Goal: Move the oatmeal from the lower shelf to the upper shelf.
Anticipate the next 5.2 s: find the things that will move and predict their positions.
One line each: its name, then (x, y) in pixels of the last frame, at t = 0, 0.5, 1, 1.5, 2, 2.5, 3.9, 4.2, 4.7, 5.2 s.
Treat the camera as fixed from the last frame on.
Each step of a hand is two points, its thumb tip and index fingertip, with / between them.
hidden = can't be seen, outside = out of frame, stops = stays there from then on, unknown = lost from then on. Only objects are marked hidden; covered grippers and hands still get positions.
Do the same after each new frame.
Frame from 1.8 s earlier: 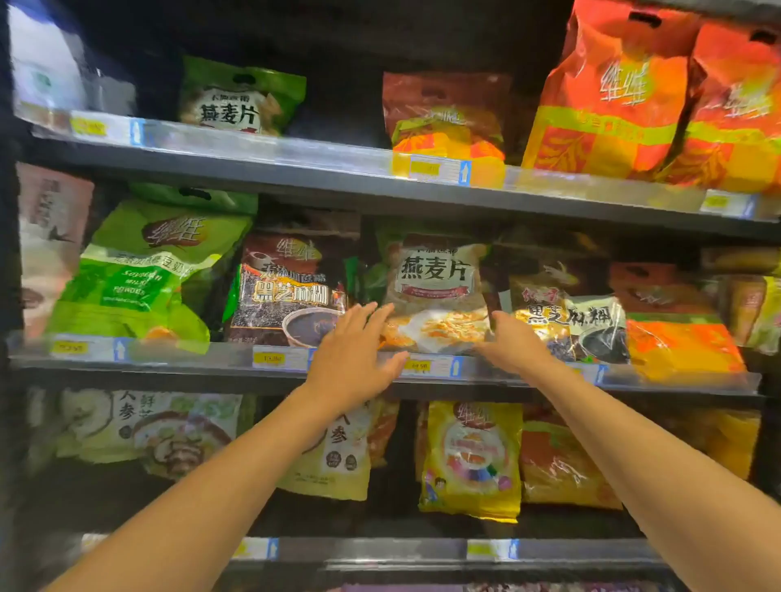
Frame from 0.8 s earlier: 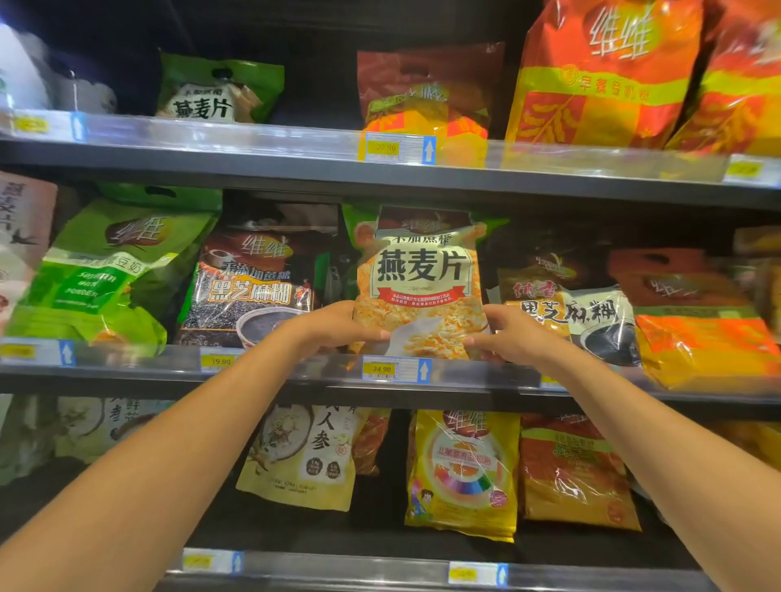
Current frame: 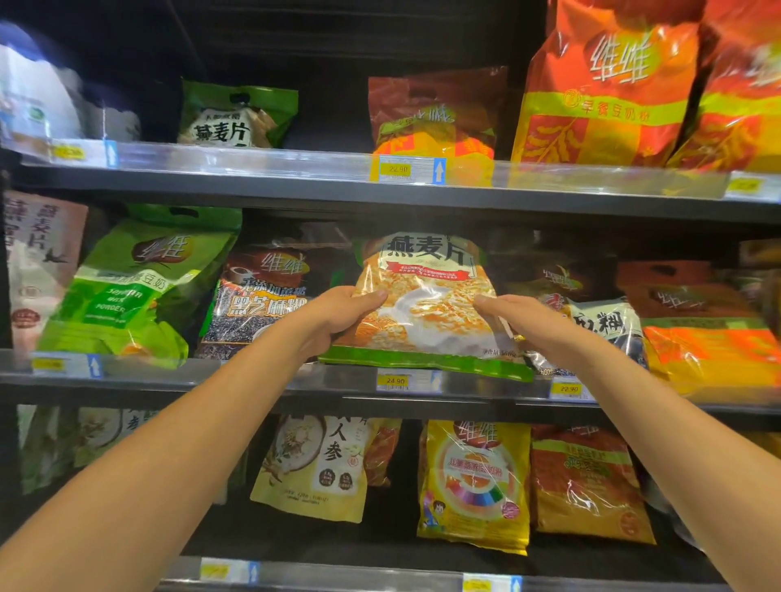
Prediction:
green-edged oatmeal bag: (427, 302) (407, 302) (273, 317) (11, 142) (57, 61) (147, 63) (171, 108) (144, 98) (134, 99) (134, 99)
left hand: (386, 291)/(389, 311) (364, 287)/(367, 312) (237, 292)/(261, 310) outside/(5, 149) outside/(26, 63) (100, 43)/(113, 62) (140, 126)/(122, 103) (108, 99)/(80, 43) (20, 138)/outside outside
right hand: (474, 296)/(475, 307) (451, 284)/(450, 301) (342, 293)/(350, 309) (97, 130)/(140, 138) (102, 43)/(131, 59) (172, 49)/(191, 58) (198, 116)/(232, 103) (178, 97)/(200, 53) (131, 134)/(122, 62) (76, 254)/(111, 190)

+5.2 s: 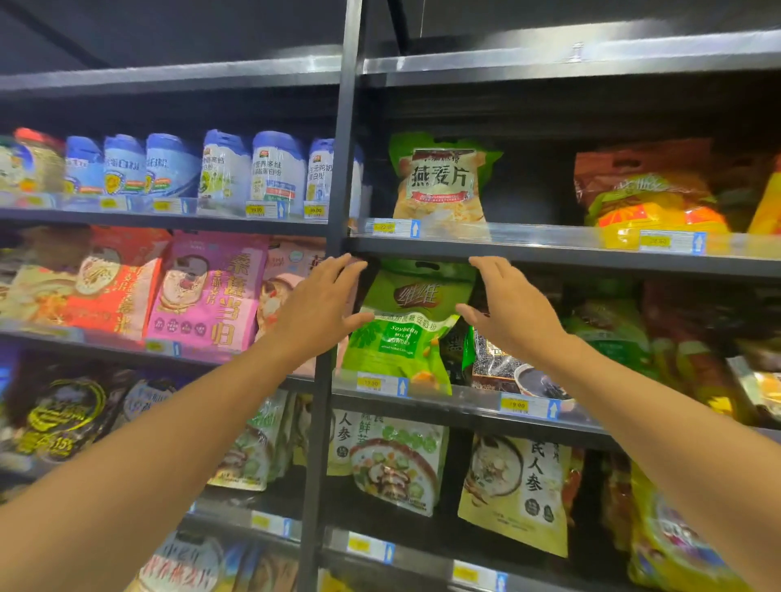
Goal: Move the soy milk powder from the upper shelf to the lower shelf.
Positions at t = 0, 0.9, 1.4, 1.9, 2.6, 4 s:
green soybean milk powder bag: (406, 323) (409, 326) (407, 324) (414, 313) (433, 336) (576, 401)
left hand: (371, 316)/(358, 263) (371, 330)/(363, 323) (376, 333)/(368, 333) (381, 303)/(377, 311) (392, 308)/(397, 319) (535, 412)/(524, 390)
right hand: (458, 309)/(474, 263) (415, 357)/(451, 334) (418, 353)/(439, 326) (451, 304)/(455, 301) (486, 334)/(480, 328) (643, 493)/(663, 454)

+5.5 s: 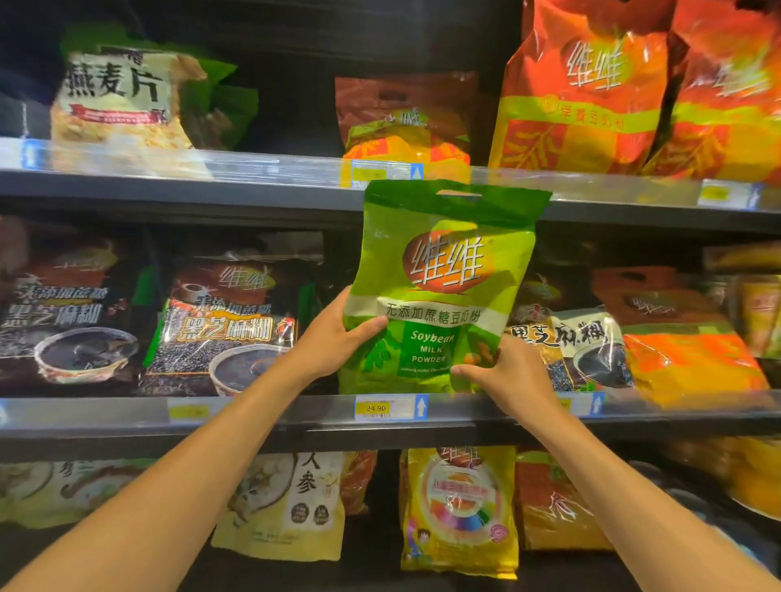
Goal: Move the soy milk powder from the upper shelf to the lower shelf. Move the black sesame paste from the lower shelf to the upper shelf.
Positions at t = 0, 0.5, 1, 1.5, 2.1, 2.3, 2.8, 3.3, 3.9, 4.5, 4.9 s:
green soybean milk powder bag: (439, 297) (433, 306) (418, 308) (411, 313) (407, 312) (402, 313) (400, 312) stops
black and red sesame paste bag with green sides: (228, 320) (228, 320) (228, 320) (228, 320) (228, 320) (228, 320) (228, 320) (228, 320) (273, 322) (284, 316) (281, 316)
left hand: (384, 321)/(380, 295) (385, 324)/(369, 307) (373, 315)/(356, 311) (368, 315)/(358, 323) (376, 346)/(367, 335) (370, 341)/(364, 335) (373, 337)/(356, 325) (338, 318)/(333, 288) (174, 317)/(144, 310) (172, 315)/(177, 321) (137, 294)/(167, 301)
right hand: (451, 369)/(470, 363) (444, 368)/(467, 359) (435, 356)/(465, 343) (440, 358)/(445, 341) (424, 371)/(450, 329) (416, 365)/(440, 336) (414, 359)/(439, 343) (422, 326)/(444, 298) (247, 349)/(317, 309) (240, 327)/(285, 314) (226, 322)/(249, 342)

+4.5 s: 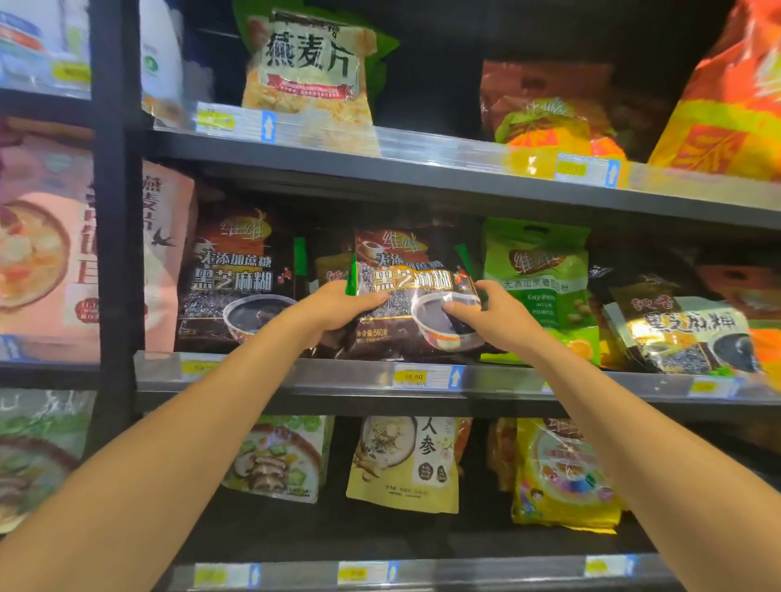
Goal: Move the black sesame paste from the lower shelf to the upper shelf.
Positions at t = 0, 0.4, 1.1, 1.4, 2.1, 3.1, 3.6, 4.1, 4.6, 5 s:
black and red sesame paste bag with green sides: (409, 293) (428, 295) (500, 477) (495, 559) (350, 409) (286, 279) (279, 285) (255, 282) stops
left hand: (389, 290)/(383, 295) (395, 271)/(391, 277) (458, 541)/(456, 508) outside (282, 394)/(282, 384) (226, 301)/(207, 226) (211, 319)/(229, 291) (191, 341)/(225, 310) (238, 331)/(228, 310) (401, 374)/(367, 301)
right hand: (443, 304)/(466, 294) (479, 301)/(487, 320) outside/(605, 559) outside (417, 466)/(421, 443) (298, 311)/(324, 305) (294, 342)/(306, 319) (266, 341)/(288, 318) (312, 321)/(336, 301) (452, 377)/(470, 311)

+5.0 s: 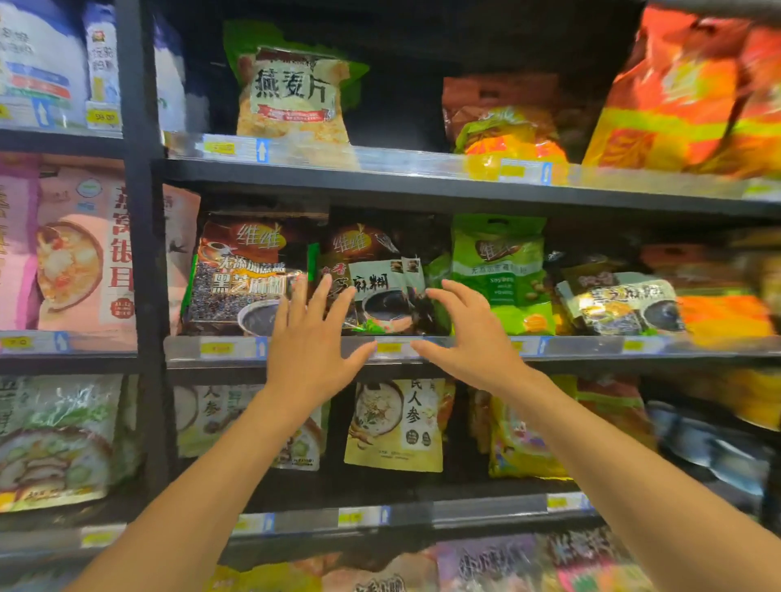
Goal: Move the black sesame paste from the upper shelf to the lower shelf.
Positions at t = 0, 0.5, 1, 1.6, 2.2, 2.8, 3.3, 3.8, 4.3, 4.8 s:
brown, gold and cream sesame paste bag: (616, 297) (616, 297) (616, 297) (593, 297) (572, 295) (586, 282) (610, 309) (570, 350) (521, 386) (432, 440)
left hand: (376, 341)/(347, 287) (590, 376)/(554, 317) (658, 347)/(624, 302) (621, 319)/(570, 279) (616, 319)/(599, 326) (646, 290)/(622, 297) (697, 303)/(669, 312) (662, 376)/(625, 368) (599, 426)/(569, 418) (485, 509)/(466, 498)
right hand: (415, 340)/(429, 290) (664, 378)/(683, 318) (733, 354)/(758, 314) (673, 307)/(691, 287) (656, 305)/(656, 304) (692, 270)/(681, 274) (746, 313)/(738, 300) (714, 395)/(704, 370) (671, 442)/(659, 421) (599, 527)/(585, 494)

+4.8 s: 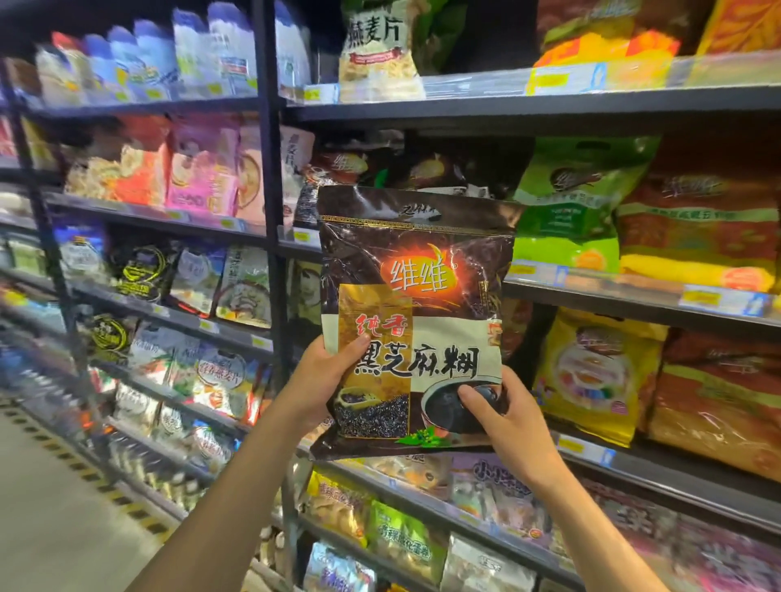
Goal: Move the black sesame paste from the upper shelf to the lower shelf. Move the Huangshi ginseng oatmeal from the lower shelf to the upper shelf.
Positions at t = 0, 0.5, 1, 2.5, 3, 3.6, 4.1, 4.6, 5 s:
brown, gold and cream sesame paste bag: (412, 323) (376, 293) (408, 234) (431, 209) stops
left hand: (367, 337)/(370, 335) (335, 288)/(341, 289) (375, 234)/(379, 231) (353, 228)/(344, 227) (338, 237)/(335, 240) (345, 224)/(340, 237) (338, 288)/(344, 285) (377, 334)/(381, 318) (423, 323)/(414, 307)
right hand: (464, 391)/(469, 368) (419, 336)/(424, 321) (440, 252)/(440, 251) (438, 233)/(463, 190) (418, 251)/(406, 223) (406, 238)/(408, 226) (366, 273)/(372, 268) (408, 346)/(417, 335) (440, 355)/(487, 347)

